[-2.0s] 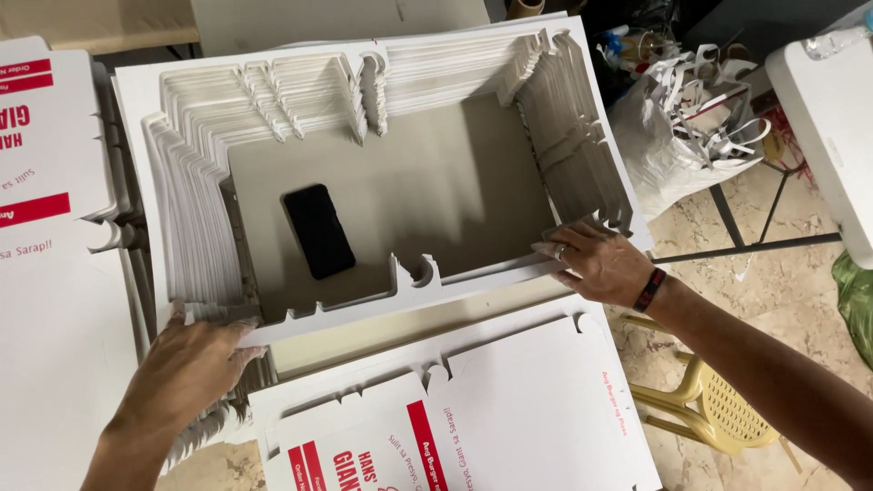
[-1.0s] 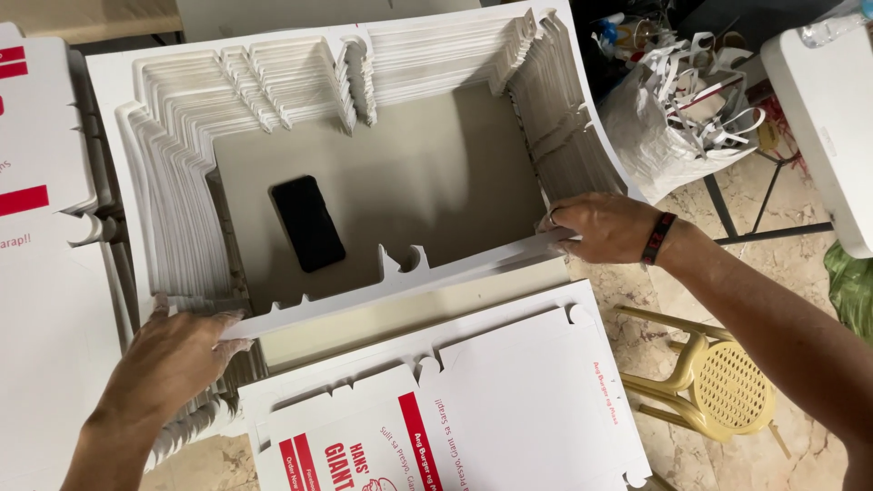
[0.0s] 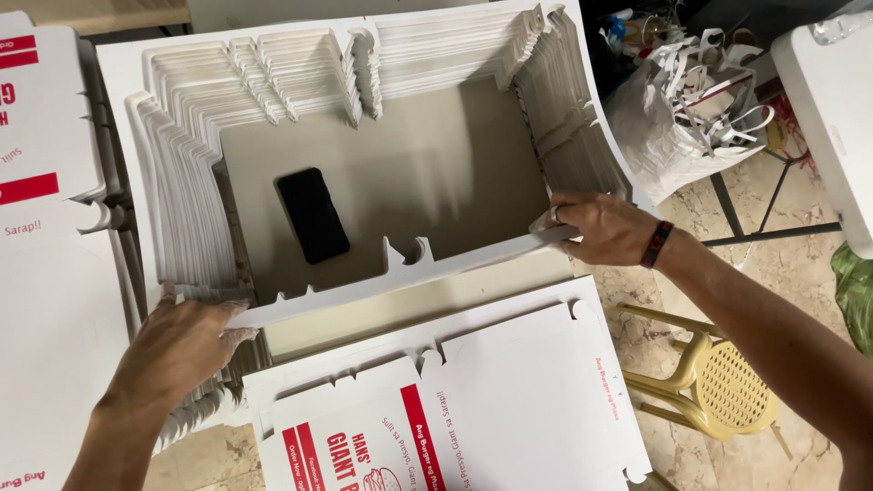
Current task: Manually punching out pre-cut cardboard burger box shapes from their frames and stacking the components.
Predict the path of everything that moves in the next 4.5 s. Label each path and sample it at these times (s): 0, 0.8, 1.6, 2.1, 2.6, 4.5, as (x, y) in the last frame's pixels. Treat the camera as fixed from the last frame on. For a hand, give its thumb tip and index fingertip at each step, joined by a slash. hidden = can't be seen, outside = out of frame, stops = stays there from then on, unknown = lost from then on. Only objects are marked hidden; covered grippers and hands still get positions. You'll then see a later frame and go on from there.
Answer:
white cardboard offcut frame: (409, 276) (414, 276) (422, 276) (396, 232) stops
punched-out burger box blanks: (447, 409) (447, 409) (447, 409) (447, 409) (452, 424) (65, 303)
left hand: (246, 340)/(244, 307) (237, 342)/(246, 288) (233, 336)/(251, 301) outside/(7, 460) outside/(292, 488) unknown

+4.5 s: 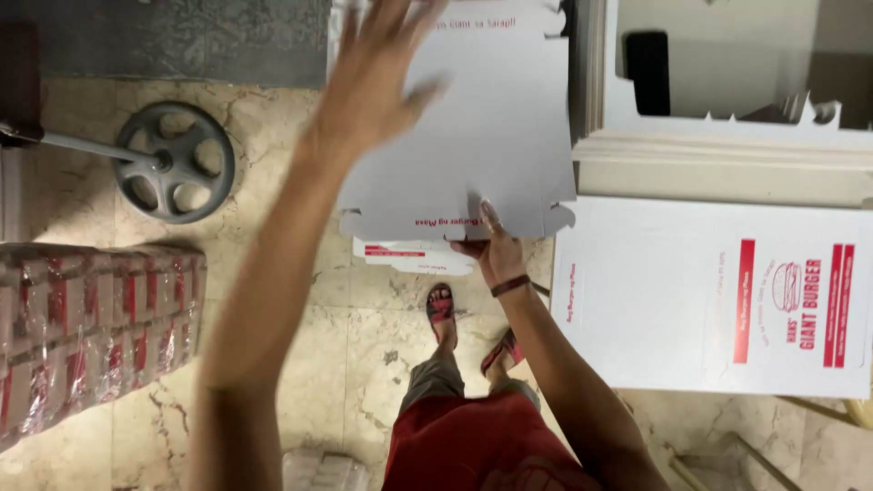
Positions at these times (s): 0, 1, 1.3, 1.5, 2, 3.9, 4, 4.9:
punched-out burger box blanks: (457, 102) (411, 98) stops
pre-cut printed cardboard sheets: (716, 297) (716, 297) (681, 297) (678, 295) (685, 285) (717, 301) (731, 304) (738, 310)
right hand: (486, 209)/(482, 207) (717, 379)/(719, 375) (830, 380)/(840, 383) (827, 369)/(830, 365) (818, 359)/(816, 358) (838, 364)/(838, 370) (865, 374)/(858, 390) (846, 378)/(826, 369)

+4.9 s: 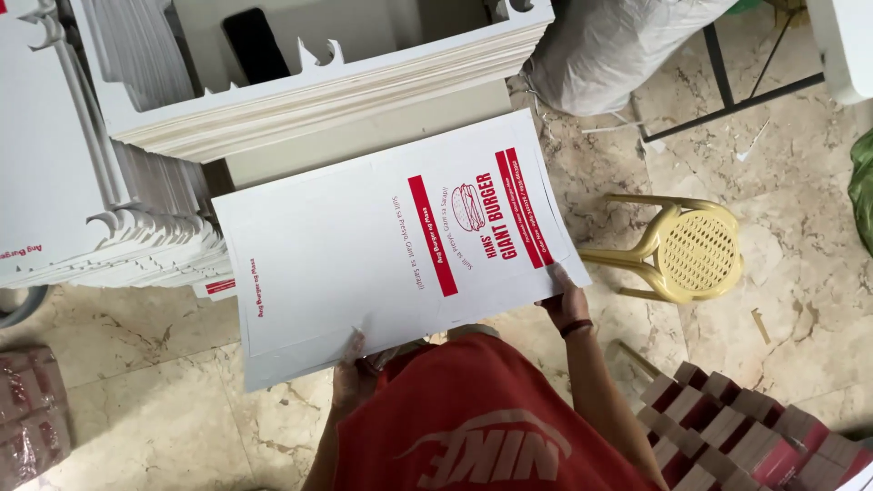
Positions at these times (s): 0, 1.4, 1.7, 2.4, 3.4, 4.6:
pre-cut printed cardboard sheets: (398, 245) (380, 236) (392, 252) stops
left hand: (373, 342)/(373, 332) (505, 261)/(474, 222) (470, 197)/(458, 149) (470, 162)/(454, 146) (466, 167)/(455, 146) (403, 250)/(396, 216)
right hand: (557, 270)/(550, 266) (568, 292)/(547, 306) (572, 251)/(560, 262) (547, 224)/(551, 243) (555, 187)/(561, 198) (596, 230)/(612, 242)

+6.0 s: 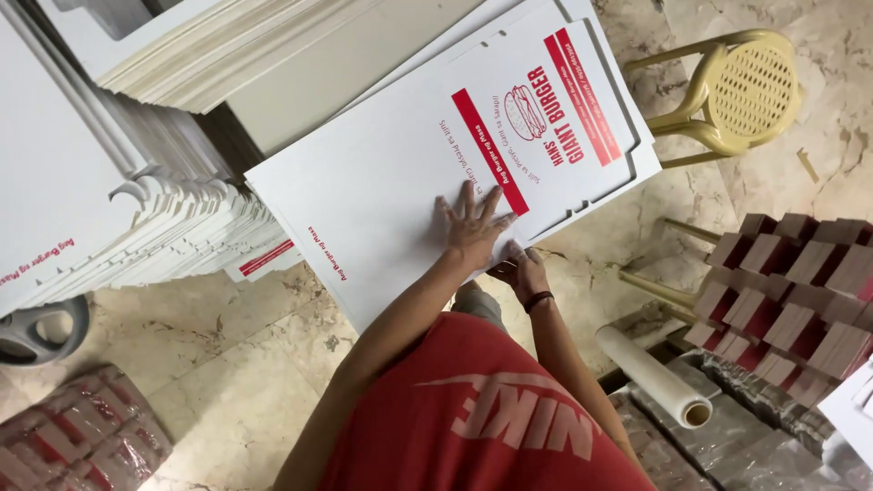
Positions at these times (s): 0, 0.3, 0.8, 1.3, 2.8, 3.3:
pre-cut printed cardboard sheets: (457, 164) (454, 163) (459, 169) (467, 168) (465, 176) (462, 185)
left hand: (485, 250)/(511, 215) (486, 243)/(513, 213) (505, 235)/(531, 189) (489, 242)/(520, 208) (384, 315)/(401, 264) (384, 323)/(400, 263)
right hand: (510, 239)/(510, 244) (508, 237)/(506, 245) (517, 235)/(511, 257) (513, 236)/(511, 270) (424, 323)/(427, 310) (394, 332)/(399, 340)

